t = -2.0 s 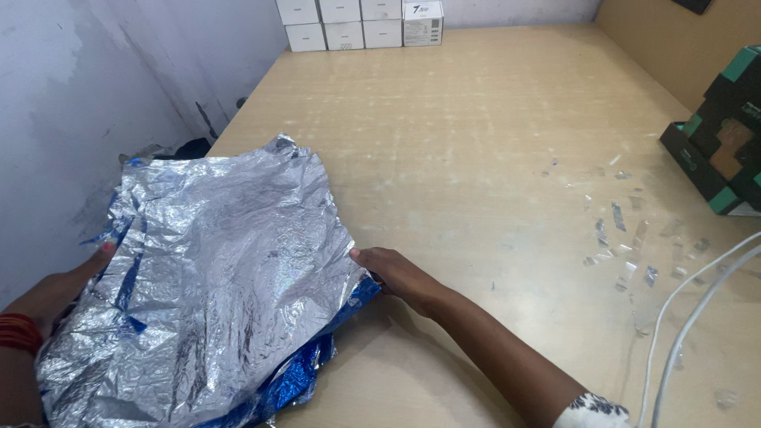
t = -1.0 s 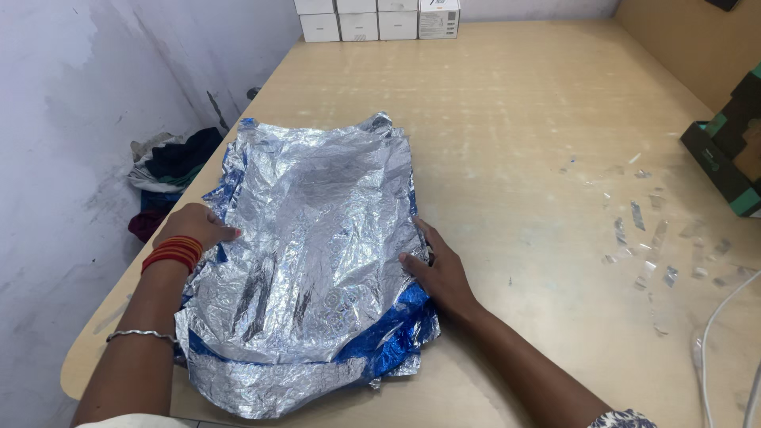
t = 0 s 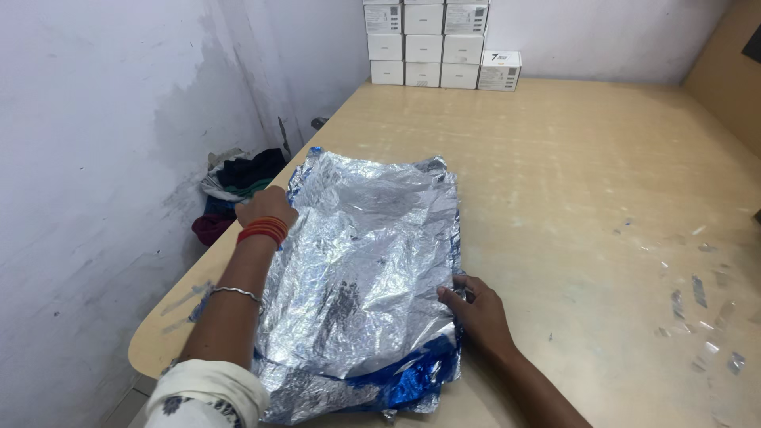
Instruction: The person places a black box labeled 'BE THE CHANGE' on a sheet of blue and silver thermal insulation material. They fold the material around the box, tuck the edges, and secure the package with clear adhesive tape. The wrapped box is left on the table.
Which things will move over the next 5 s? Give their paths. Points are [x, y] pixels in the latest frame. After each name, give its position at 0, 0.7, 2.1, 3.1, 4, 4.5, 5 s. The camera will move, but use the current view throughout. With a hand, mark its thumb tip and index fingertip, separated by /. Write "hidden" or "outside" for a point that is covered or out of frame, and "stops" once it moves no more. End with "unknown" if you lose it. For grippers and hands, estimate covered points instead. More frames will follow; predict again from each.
stack of silver and blue foil sheets: [354, 291] [319, 263] [346, 266] [518, 234] stops
single silver and blue foil sheet: [359, 264] [504, 140] [565, 304] [568, 298] [597, 287] [626, 289] [626, 289]
black 'BE THE CHANGE' box: outside outside outside outside outside outside [665, 299]
left hand: [288, 211]/[282, 206] [457, 98]/[490, 100] [424, 258]/[396, 221] [578, 328]/[544, 271] [610, 357]/[577, 289] [692, 398]/[666, 341] [667, 393]/[645, 343]
right hand: [442, 291]/[453, 281] [585, 239]/[585, 224] [660, 313]/[663, 302] [625, 362]/[634, 303] outside outside [688, 280]/[666, 275]

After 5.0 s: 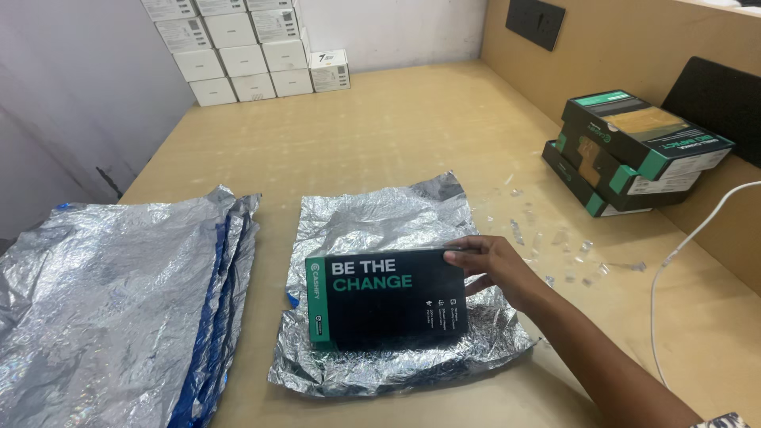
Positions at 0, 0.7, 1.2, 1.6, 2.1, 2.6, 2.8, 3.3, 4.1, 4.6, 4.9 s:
black 'BE THE CHANGE' box: [386, 298] [394, 292] [396, 289] [400, 289] [397, 289] [396, 283] [393, 283] [393, 284] [388, 272] [386, 277] [387, 278]
left hand: [414, 397]/[406, 340] [366, 352]/[311, 272] [347, 364]/[323, 278] [349, 348]/[323, 279] [345, 334]/[323, 282] [341, 332]/[322, 286] [341, 328]/[320, 281] [344, 332]/[322, 283] [339, 322]/[302, 258] [332, 319]/[322, 282] [333, 323]/[328, 288]
right hand: [451, 252]/[443, 250] [441, 335]/[430, 253] [451, 329]/[434, 255] [453, 328]/[432, 257] [448, 326]/[433, 257] [448, 315]/[443, 251] [450, 314]/[448, 254] [451, 316]/[448, 255] [450, 308]/[453, 237] [447, 301]/[439, 265] [448, 304]/[439, 271]

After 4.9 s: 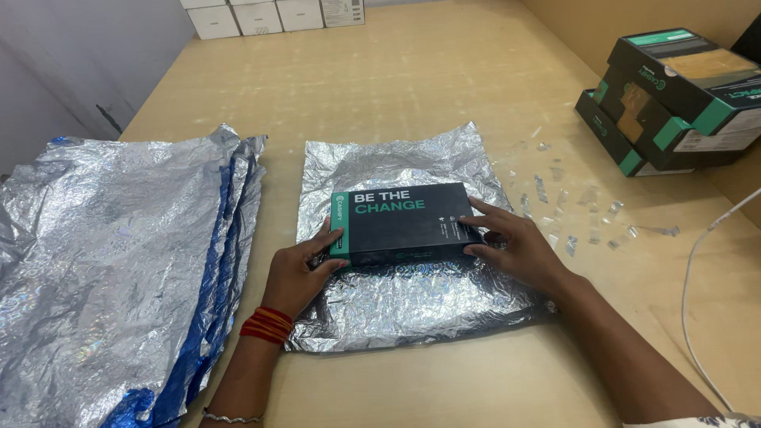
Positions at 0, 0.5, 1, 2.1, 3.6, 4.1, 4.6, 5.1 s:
single silver and blue foil sheet: [407, 240] [407, 240] [407, 240] [406, 235] [394, 203] [400, 212] stops
black 'BE THE CHANGE' box: [404, 222] [407, 220] [409, 221] [406, 220] [406, 220] [399, 193] stops
left hand: [345, 265]/[342, 229] [347, 263]/[340, 225] [356, 263]/[333, 213] [413, 311]/[419, 294] [418, 257]/[423, 237] [411, 247]/[385, 210] [407, 247]/[385, 209] [389, 229]/[365, 201]
right hand: [468, 253]/[460, 218] [475, 249]/[468, 217] [457, 300]/[450, 251] [476, 341]/[446, 300] [434, 274]/[430, 234] [432, 274]/[431, 223] [445, 255]/[448, 208] [453, 239]/[452, 208]

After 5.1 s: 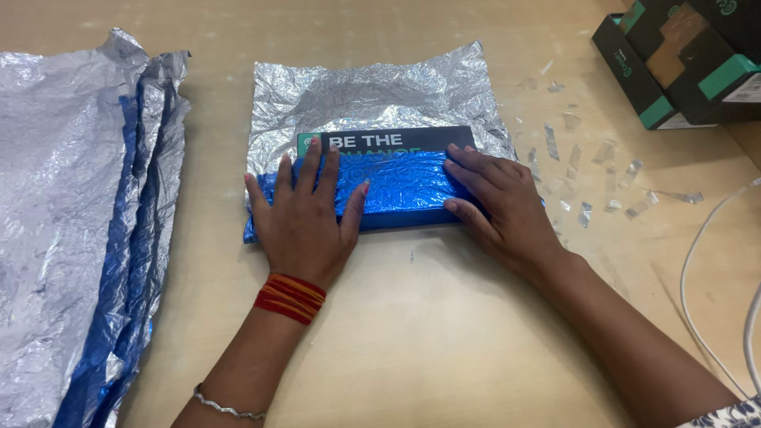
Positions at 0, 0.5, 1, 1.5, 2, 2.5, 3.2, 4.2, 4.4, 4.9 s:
single silver and blue foil sheet: [383, 164] [380, 164] [387, 166] [384, 162] [392, 164] [394, 183] [395, 182] [389, 177] stops
left hand: [364, 189]/[333, 149] [335, 183]/[316, 145] [335, 184]/[328, 145] [335, 186]/[322, 146] [336, 189]/[322, 150] [338, 184]/[246, 141] [376, 226]/[371, 196] [382, 229]/[375, 185] [383, 228]/[382, 185] [372, 209]/[369, 203]
right hand: [449, 205]/[448, 162] [427, 161]/[441, 138] [435, 155]/[448, 140] [416, 85]/[429, 55] [425, 64]/[423, 55] [446, 200]/[442, 195] [443, 214]/[437, 205] [436, 231]/[441, 179] [434, 224]/[435, 185] [441, 213]/[434, 209]

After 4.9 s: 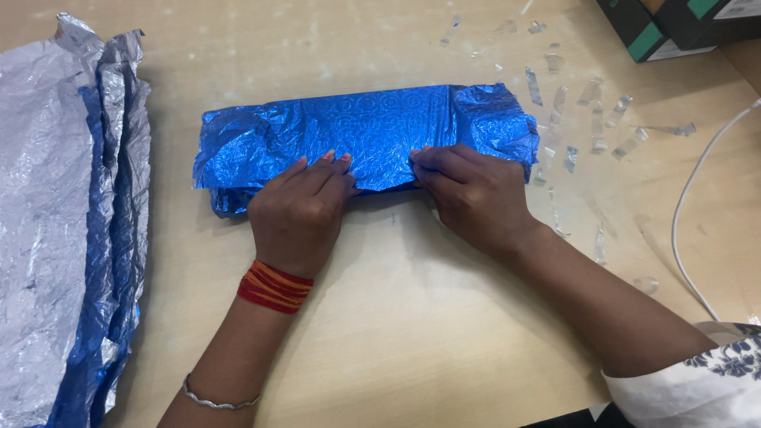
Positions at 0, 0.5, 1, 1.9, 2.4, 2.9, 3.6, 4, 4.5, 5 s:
piece of clear adhesive tape: [543, 165] [543, 165] [543, 165] [543, 165] [552, 131] [434, 197] [393, 197] [384, 197] [380, 193] [392, 228]
left hand: [353, 178]/[349, 172] [353, 186]/[351, 168] [354, 187]/[350, 164] [354, 189]/[353, 169] [354, 189]/[353, 168] [347, 192]/[353, 170] [363, 196]/[365, 180] [377, 210]/[364, 184] [363, 195]/[365, 182] [361, 218]/[364, 181]
right hand: [425, 176]/[417, 172] [452, 161]/[462, 148] [597, 143]/[591, 137] [568, 150]/[574, 133] [588, 152]/[583, 153] [443, 214]/[446, 193] [410, 203]/[411, 191] [396, 192]/[406, 187] [382, 189]/[395, 179] [414, 240]/[418, 227]

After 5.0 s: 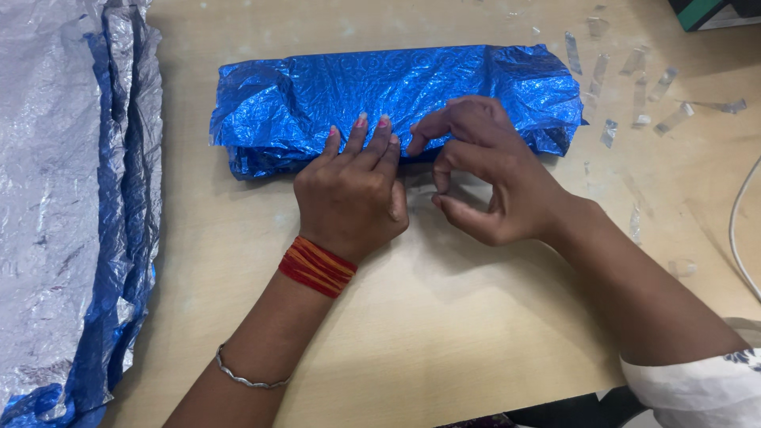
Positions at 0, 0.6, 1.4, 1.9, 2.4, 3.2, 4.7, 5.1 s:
single silver and blue foil sheet: [396, 103] [396, 105] [395, 104] [396, 104] [397, 101] [394, 102] [420, 127] [394, 132]
piece of clear adhesive tape: [423, 188] [416, 161] [415, 162] [419, 142] [424, 144] [409, 120] hidden hidden
left hand: [387, 178]/[394, 139] [386, 177]/[397, 139] [388, 177]/[397, 141] [394, 153]/[390, 138] [390, 159]/[398, 146] [383, 163]/[393, 142] [400, 167]/[401, 70] [412, 154]/[386, 60]
right hand: [447, 201]/[453, 187] [417, 164]/[435, 150] [422, 160]/[433, 144] [426, 139]/[432, 132] [431, 149]/[436, 145] [427, 109]/[423, 103] [480, 151]/[457, 85] [462, 128]/[473, 45]

